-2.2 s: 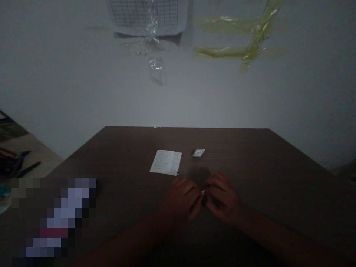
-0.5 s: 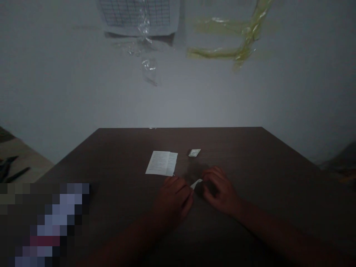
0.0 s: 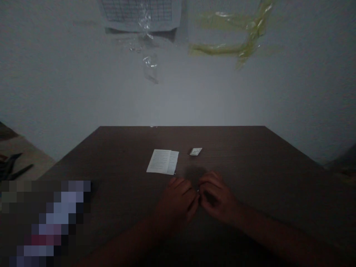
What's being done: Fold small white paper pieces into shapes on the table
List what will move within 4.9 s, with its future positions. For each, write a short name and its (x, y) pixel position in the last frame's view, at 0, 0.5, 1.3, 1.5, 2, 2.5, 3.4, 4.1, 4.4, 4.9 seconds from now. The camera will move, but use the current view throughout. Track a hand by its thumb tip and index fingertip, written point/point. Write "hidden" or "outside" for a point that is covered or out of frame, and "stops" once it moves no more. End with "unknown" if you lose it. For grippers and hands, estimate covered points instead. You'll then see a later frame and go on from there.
left hand: (195, 196)/(195, 202) (191, 191)/(191, 197) (192, 194)/(192, 198) (196, 196)/(194, 200) (199, 200)/(195, 205) (200, 202)/(196, 206) (193, 197)/(193, 201) (195, 198)/(192, 202) (198, 200)/(194, 205) (199, 201)/(196, 205)
right hand: (203, 195)/(200, 197) (207, 182)/(205, 184) (207, 183)/(204, 185) (205, 188)/(201, 190) (206, 188)/(204, 193) (204, 196)/(200, 200) (206, 190)/(202, 191) (208, 185)/(206, 188) (205, 194)/(200, 196) (204, 195)/(200, 199)

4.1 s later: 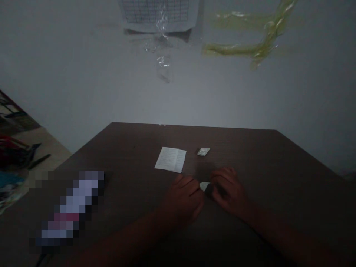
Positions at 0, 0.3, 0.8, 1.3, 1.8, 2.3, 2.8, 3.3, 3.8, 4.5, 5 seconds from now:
left hand: (201, 195)/(199, 199) (204, 198)/(201, 202) (205, 198)/(202, 202) (197, 192)/(198, 196) (201, 193)/(202, 199) (195, 187)/(197, 194) (200, 193)/(201, 200) (195, 188)/(197, 194) (200, 195)/(201, 202) (196, 190)/(200, 197) (198, 193)/(202, 199)
right hand: (216, 184)/(213, 186) (212, 193)/(207, 194) (211, 193)/(207, 197) (216, 180)/(214, 183) (209, 191)/(208, 195) (217, 182)/(214, 182) (210, 190)/(207, 193) (217, 180)/(215, 179) (209, 194)/(209, 200) (212, 189)/(208, 189) (209, 191)/(208, 194)

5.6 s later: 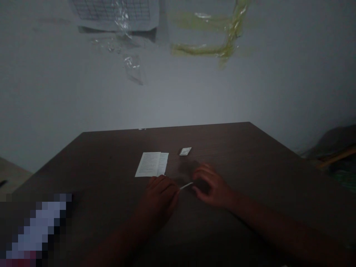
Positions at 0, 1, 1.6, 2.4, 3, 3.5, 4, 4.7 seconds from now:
small folded white paper: (185, 186) (187, 193) (187, 190) (183, 187) (185, 189) (180, 192) stops
left hand: (175, 190)/(180, 193) (181, 192)/(187, 189) (183, 194)/(187, 198) (177, 190)/(181, 196) (178, 196)/(184, 199) (169, 193)/(175, 193) (176, 197)/(185, 197) (167, 190)/(173, 190)
right hand: (195, 184)/(194, 182) (185, 189)/(185, 194) (191, 192)/(190, 197) (198, 181)/(197, 183) (187, 195)/(186, 199) (187, 192)/(186, 195) (186, 196)/(186, 202) (189, 189)/(188, 194)

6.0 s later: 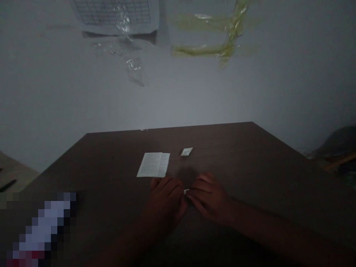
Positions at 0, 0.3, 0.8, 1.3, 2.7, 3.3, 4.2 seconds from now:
left hand: (178, 195)/(184, 198) (181, 201)/(185, 204) (173, 196)/(177, 196) (179, 202)/(184, 206) (179, 198)/(184, 201) (168, 188)/(173, 186) (177, 194)/(183, 200)
right hand: (190, 194)/(188, 198) (191, 199)/(189, 205) (192, 193)/(189, 197) (192, 200)/(189, 205) (189, 197)/(188, 203) (195, 187)/(192, 189) (192, 192)/(188, 193)

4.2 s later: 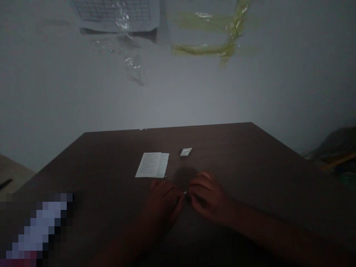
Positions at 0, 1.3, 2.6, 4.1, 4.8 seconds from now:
left hand: (176, 196)/(182, 202) (182, 198)/(186, 208) (180, 197)/(185, 206) (181, 199)/(187, 206) (173, 191)/(178, 195)
right hand: (192, 193)/(188, 195) (191, 197)/(190, 203) (195, 193)/(195, 198) (192, 197)/(190, 200) (198, 180)/(198, 183)

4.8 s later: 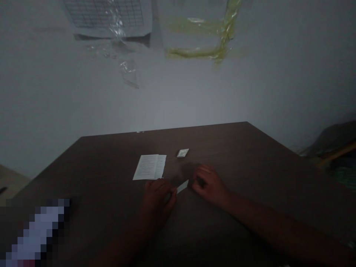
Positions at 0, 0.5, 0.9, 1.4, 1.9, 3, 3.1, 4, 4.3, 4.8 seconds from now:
left hand: (171, 191)/(175, 195) (168, 189)/(173, 189) (174, 194)/(176, 189) (173, 193)/(177, 186) (172, 193)/(175, 193) (170, 190)/(175, 189) stops
right hand: (196, 180)/(195, 183) (191, 188)/(185, 185) (192, 187)/(185, 185) (192, 187)/(187, 187) (193, 186)/(190, 186) (191, 188)/(186, 188) (190, 188)/(185, 187) (190, 189)/(189, 190) (190, 190)/(187, 190) (189, 190)/(185, 189)

